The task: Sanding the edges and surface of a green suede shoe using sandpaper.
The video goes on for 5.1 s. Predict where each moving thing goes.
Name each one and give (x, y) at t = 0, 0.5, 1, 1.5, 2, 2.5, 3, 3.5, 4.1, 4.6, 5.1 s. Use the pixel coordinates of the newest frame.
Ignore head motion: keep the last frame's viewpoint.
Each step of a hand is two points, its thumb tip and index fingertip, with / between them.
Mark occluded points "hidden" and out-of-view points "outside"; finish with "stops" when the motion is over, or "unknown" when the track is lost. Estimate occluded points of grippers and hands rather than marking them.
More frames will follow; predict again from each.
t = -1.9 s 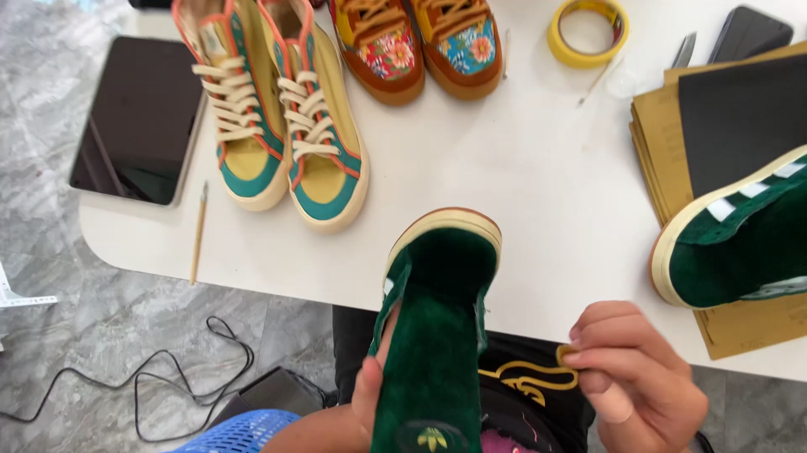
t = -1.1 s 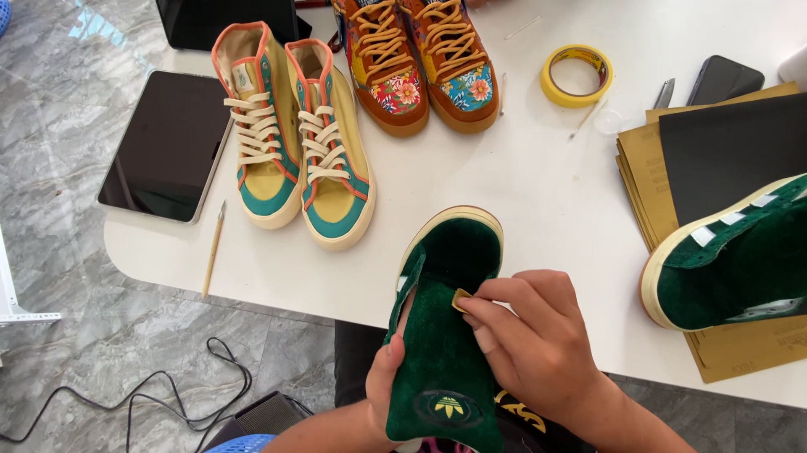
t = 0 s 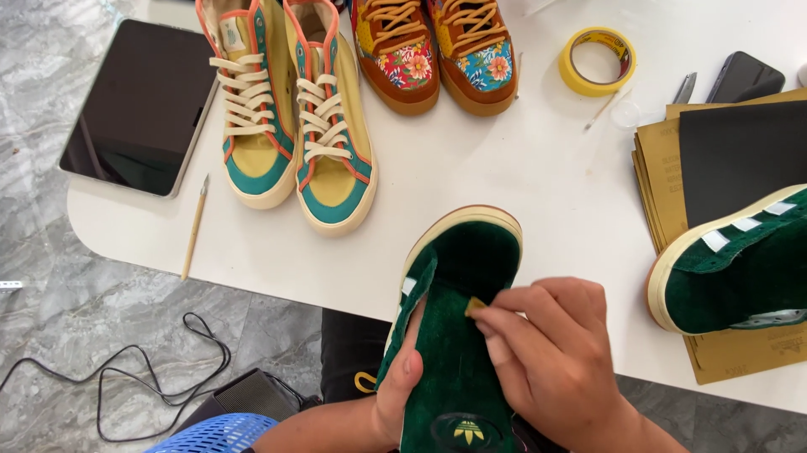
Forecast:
green suede shoe: (456, 335) (455, 335) (454, 333) (455, 335) (456, 339) (447, 340) (439, 339) (441, 344) (453, 340) (460, 339) (455, 334)
small piece of sandpaper: (475, 308) (475, 302) (539, 312) (476, 337) (472, 322) (456, 329) (444, 354) (436, 395) (458, 365) (490, 323) (478, 381)
left hand: (401, 351)/(455, 282) (399, 346)/(452, 283) (394, 350)/(449, 289) (395, 352)/(461, 294) (395, 366)/(453, 302) (385, 344)/(466, 292) (385, 343)/(477, 292) (392, 355)/(481, 299) (382, 340)/(479, 299) (378, 342)/(466, 296) (377, 344)/(474, 294)
right hand: (488, 326)/(482, 313) (486, 319)/(481, 304) (553, 328)/(551, 310) (484, 356)/(482, 335) (487, 343)/(480, 319) (482, 347)/(463, 322) (475, 371)/(453, 346) (462, 401)/(445, 382) (483, 372)/(465, 353) (514, 338)/(500, 308) (488, 392)/(485, 371)

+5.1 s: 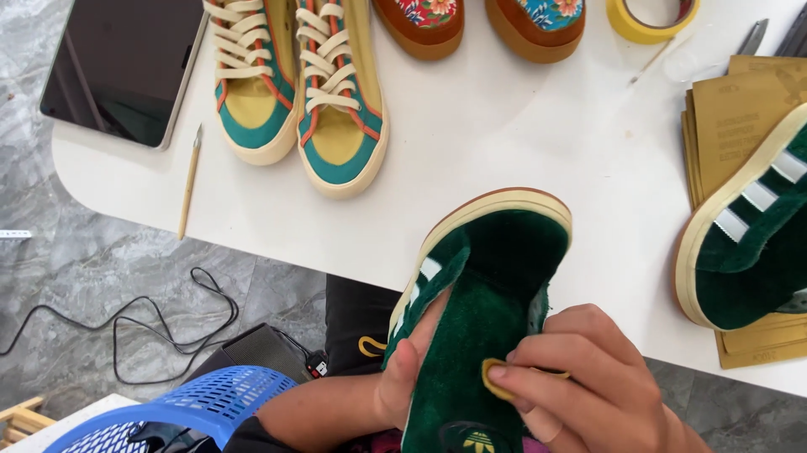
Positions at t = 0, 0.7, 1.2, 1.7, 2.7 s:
small piece of sandpaper: (497, 377) (433, 429) (444, 409) (562, 326) (509, 343)
left hand: (387, 337)/(494, 277) (400, 335)/(511, 278) (390, 343)/(505, 278) (427, 330)/(491, 279) (428, 374)/(477, 315)
right hand: (506, 389)/(506, 368) (469, 443)/(437, 424) (480, 438)/(447, 403) (568, 343)/(570, 326) (505, 365)/(509, 340)

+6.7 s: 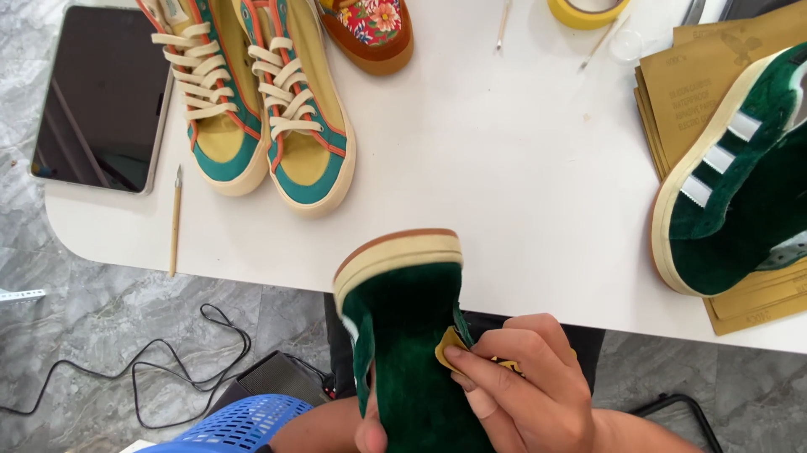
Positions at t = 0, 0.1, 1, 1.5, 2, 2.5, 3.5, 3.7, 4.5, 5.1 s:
small piece of sandpaper: (451, 349) (465, 340) (470, 264) (454, 275) (454, 299) (456, 300) (493, 308) (468, 304) (453, 306) (531, 278)
right hand: (467, 373)/(459, 349) (475, 361)/(471, 341) (485, 280)/(475, 267) (468, 296)/(465, 276) (475, 319)/(463, 297) (471, 320)/(461, 301) (510, 325)/(498, 304) (485, 321)/(476, 299) (467, 322)/(455, 302) (556, 271)/(534, 266)

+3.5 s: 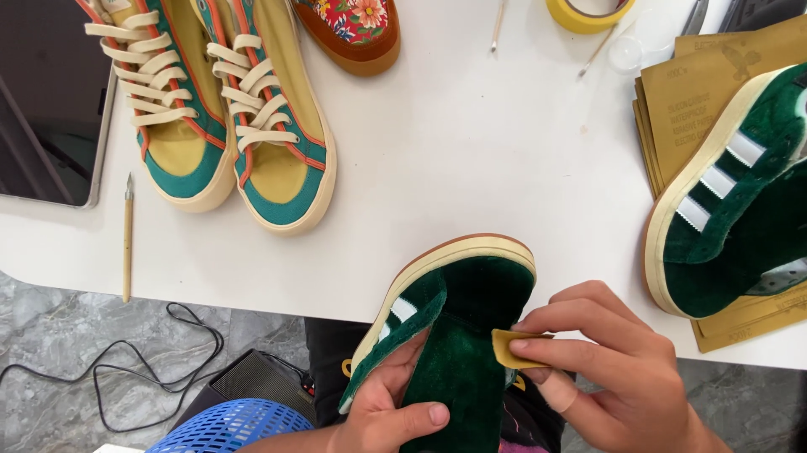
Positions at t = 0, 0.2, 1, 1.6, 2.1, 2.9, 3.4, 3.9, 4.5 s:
small piece of sandpaper: (514, 349) (488, 346) (470, 347) (551, 308) (459, 362) (474, 372) (485, 380) (470, 370) (492, 374)
left hand: (441, 410)/(443, 315) (444, 415)/(446, 316) (449, 414)/(453, 322) (446, 407)/(452, 313) (447, 418)/(452, 321) (458, 421)/(480, 361) (454, 417)/(468, 339) (453, 418)/(462, 337) (449, 416)/(457, 334)
right hand: (533, 367)/(521, 345) (506, 365)/(498, 342) (486, 365)/(474, 345) (581, 303)/(554, 295) (483, 374)/(470, 352) (491, 375)/(485, 356) (505, 382)/(500, 364) (490, 380)/(482, 358) (506, 384)/(497, 358)

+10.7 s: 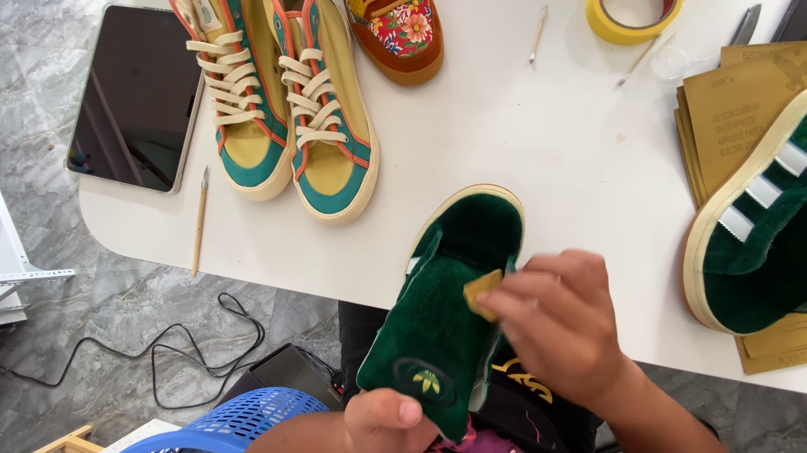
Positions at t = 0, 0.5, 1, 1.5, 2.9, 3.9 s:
green suede shoe: (444, 315) (450, 335) (450, 335) (452, 330) (460, 313) (454, 305)
small piece of sandpaper: (483, 293) (505, 238) (515, 262) (482, 259) (552, 231) (567, 213)
left hand: (414, 399)/(461, 327) (306, 329)/(371, 362) (314, 283)/(330, 310) (427, 358)/(415, 302) (428, 339)/(418, 312) outside
right hand: (491, 311)/(484, 298) (517, 244)/(519, 243) (527, 264)/(531, 258) (500, 275)/(492, 259) (580, 229)/(551, 220) (582, 229)/(569, 219)

